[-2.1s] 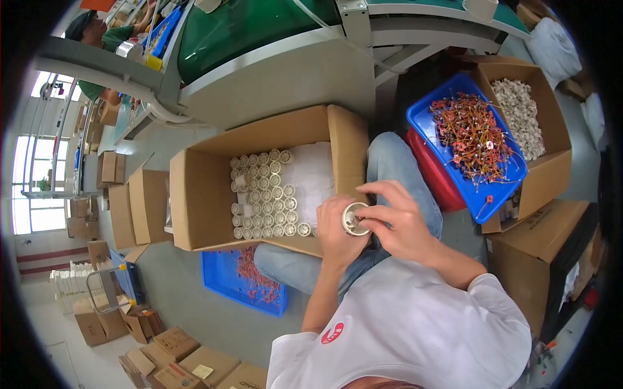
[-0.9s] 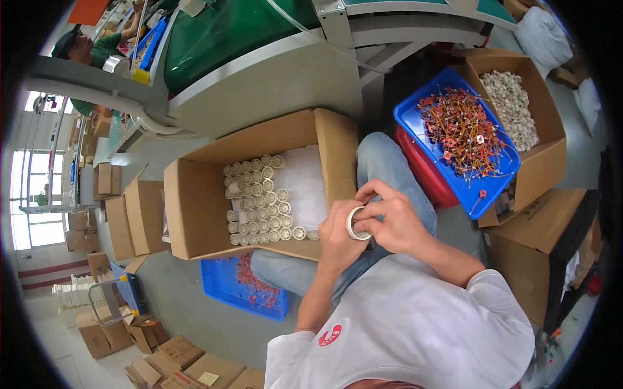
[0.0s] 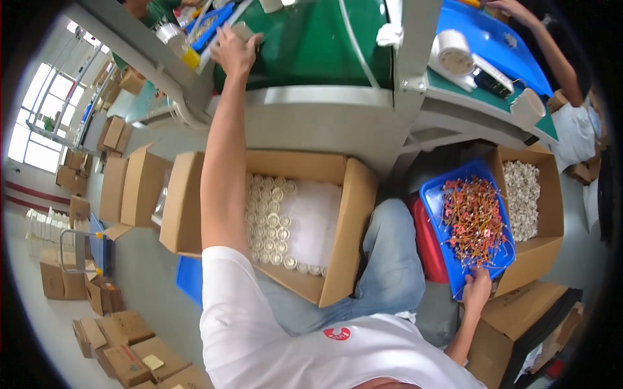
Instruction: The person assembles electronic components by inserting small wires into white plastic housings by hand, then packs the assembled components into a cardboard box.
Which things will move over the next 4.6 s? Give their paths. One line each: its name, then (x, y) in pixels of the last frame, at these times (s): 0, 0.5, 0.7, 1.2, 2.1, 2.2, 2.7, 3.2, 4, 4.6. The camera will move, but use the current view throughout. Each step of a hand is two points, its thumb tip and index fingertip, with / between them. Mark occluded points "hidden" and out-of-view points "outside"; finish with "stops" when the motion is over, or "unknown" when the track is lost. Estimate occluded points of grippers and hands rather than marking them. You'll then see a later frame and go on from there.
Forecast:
white plastic housing: (240, 34) (251, 36) (256, 38) stops
white plastic housing: hidden hidden hidden (327, 245) (328, 269) (320, 266) (345, 280) (342, 280) (344, 279) (358, 282)
orange wire with red board: hidden (478, 289) (479, 288) (377, 255) (376, 262) (378, 262) (381, 278) (375, 287) (371, 288) (359, 284)
left hand: (260, 34)/(227, 23) (300, 222)/(297, 213) (295, 225)/(291, 216) (331, 248)/(335, 236) (329, 284)/(336, 255) (323, 277)/(328, 250) (360, 279)/(346, 262) (355, 274)/(343, 261) (354, 274)/(345, 260) (367, 281)/(363, 267)
right hand: (471, 280)/(477, 268) (480, 287)/(484, 277) (487, 282)/(490, 275) (394, 259)/(391, 247) (392, 259)/(394, 244) (394, 259)/(394, 241) (393, 270)/(391, 255) (394, 288)/(394, 277) (392, 288)/(391, 277) (370, 288)/(370, 279)

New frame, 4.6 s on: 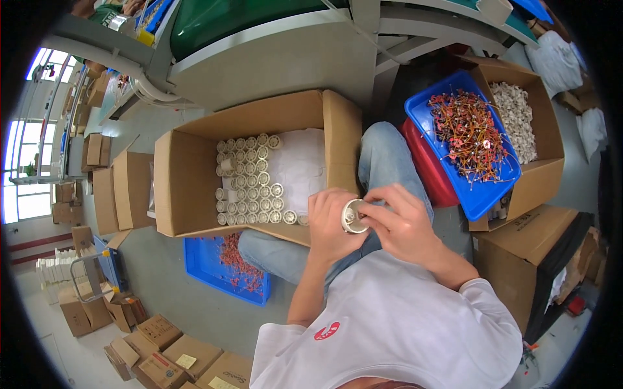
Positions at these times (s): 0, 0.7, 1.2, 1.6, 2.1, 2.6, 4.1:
white plastic housing: (356, 216) (362, 220) (361, 222) (334, 147) (171, 8) hidden outside
left hand: (366, 213)/(356, 198) (371, 215)/(363, 202) (370, 220)/(365, 207) (349, 160)/(336, 132) (182, 4)/(153, 13) (289, 167)/(282, 157) (363, 234)/(346, 206)
right hand: (371, 218)/(368, 207) (361, 225)/(357, 216) (363, 226)/(355, 216) (403, 188)/(398, 166) (502, 176)/(504, 169) (507, 161)/(507, 152) (372, 187)/(363, 177)

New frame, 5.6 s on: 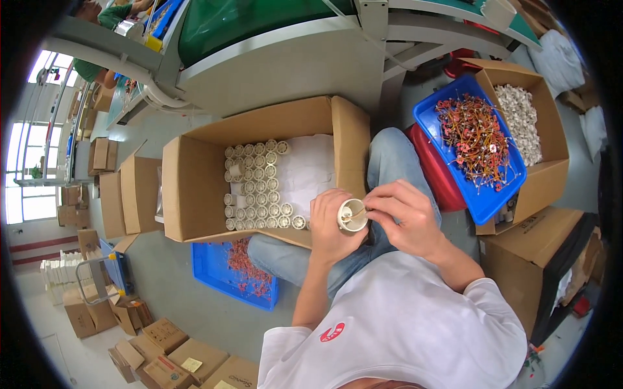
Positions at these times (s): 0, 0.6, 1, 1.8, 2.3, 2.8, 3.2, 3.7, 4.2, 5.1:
white plastic housing: (352, 215) (359, 218) (362, 220) (267, 39) outside outside stops
white plastic housing: hidden hidden hidden hidden hidden hidden hidden (306, 162) (355, 221) (351, 222)
orange wire with red board: hidden hidden hidden hidden hidden (496, 189) (506, 209) (424, 192) (369, 195) (380, 209)
left hand: (365, 216)/(350, 197) (369, 213)/(361, 197) (370, 216)/(363, 202) (273, 75)/(243, 61) (192, 13)/(164, 16) (299, 208)/(293, 196) (300, 233)/(302, 223) (303, 168)/(312, 154) (376, 227)/(354, 205) (366, 226)/(349, 200)
right hand: (375, 212)/(371, 199) (364, 224)/(358, 212) (364, 224)/(359, 215) (446, 178)/(448, 160) (519, 177)/(521, 173) (498, 190)/(503, 186) (514, 204)/(516, 199) (442, 177)/(441, 169) (385, 191)/(375, 181) (397, 201)/(393, 187)

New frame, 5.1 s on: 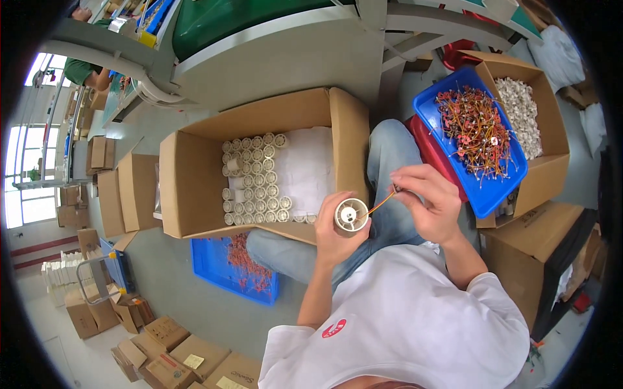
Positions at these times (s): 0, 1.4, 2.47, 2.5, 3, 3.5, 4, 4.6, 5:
white plastic housing: (351, 216) (364, 222) (371, 220) (371, 219) (347, 144) (177, 18) outside stops
left hand: (366, 220)/(349, 194) (377, 225)/(363, 205) (384, 227)/(377, 203) (384, 226)/(378, 202) (348, 173)/(340, 135) (193, 12)/(172, 17) (288, 167)/(282, 160) (311, 196)/(308, 192) (327, 171)/(320, 169)
right hand: (398, 194)/(394, 180) (369, 227)/(362, 218) (371, 224)/(366, 215) (371, 223)/(367, 214) (418, 176)/(419, 158) (495, 176)/(496, 168) (500, 169)/(502, 158) (528, 167)/(529, 161) (511, 151)/(512, 142)

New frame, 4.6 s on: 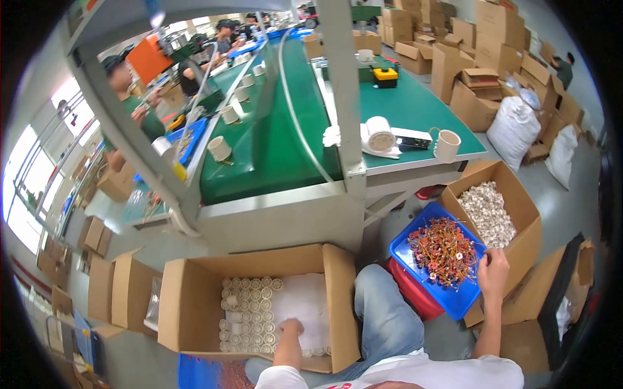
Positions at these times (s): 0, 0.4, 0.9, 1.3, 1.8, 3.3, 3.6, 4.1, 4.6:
white plastic housing: hidden (308, 304) (301, 309) (302, 310) (301, 308) (292, 297) (295, 300) (336, 342) (337, 331)
orange wire with red board: hidden hidden hidden (486, 247) (447, 249) hidden (349, 287) (348, 311) (361, 324)
left hand: (301, 334)/(297, 330) (315, 311)/(308, 310) (308, 314)/(288, 300) (309, 316)/(287, 300) (308, 315)/(289, 300) (302, 292)/(290, 285) (308, 305)/(302, 277) (352, 349)/(336, 330) (349, 328)/(330, 314)
right hand: (487, 257)/(487, 252) (471, 252)/(471, 245) (492, 233)/(496, 224) (492, 241)/(495, 233) (446, 253)/(449, 246) (302, 321)/(294, 320) (371, 284)/(362, 278) (358, 307)/(352, 297) (375, 321)/(372, 313)

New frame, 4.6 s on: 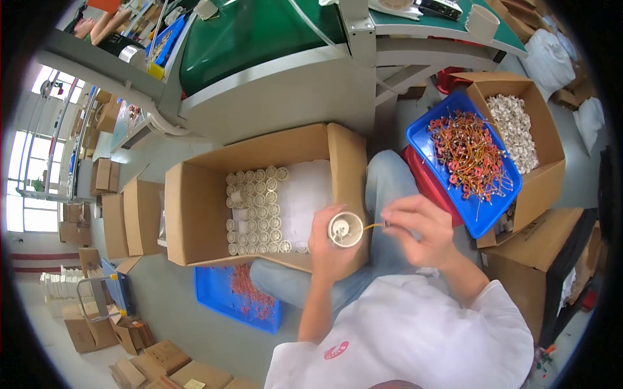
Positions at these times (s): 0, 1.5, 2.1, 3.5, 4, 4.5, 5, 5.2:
white plastic housing: (345, 230) (360, 234) (360, 235) (193, 36) stops
white plastic housing: hidden hidden hidden hidden hidden hidden (293, 180) (320, 198)
orange wire with red board: hidden hidden hidden hidden hidden hidden (499, 145) (526, 159)
left hand: (360, 227)/(338, 208) (368, 228)/(358, 213) (371, 233)/(361, 218) (206, 86)/(181, 91) (297, 227)/(287, 221) (294, 243)/(289, 242) (290, 187)/(294, 172) (311, 211)/(317, 190)
right hand: (390, 224)/(388, 214) (365, 239)/(362, 230) (364, 240)/(358, 232) (504, 153)/(505, 146) (496, 142)/(497, 137) (494, 138)/(495, 132) (506, 151)/(507, 140) (526, 162)/(529, 149)

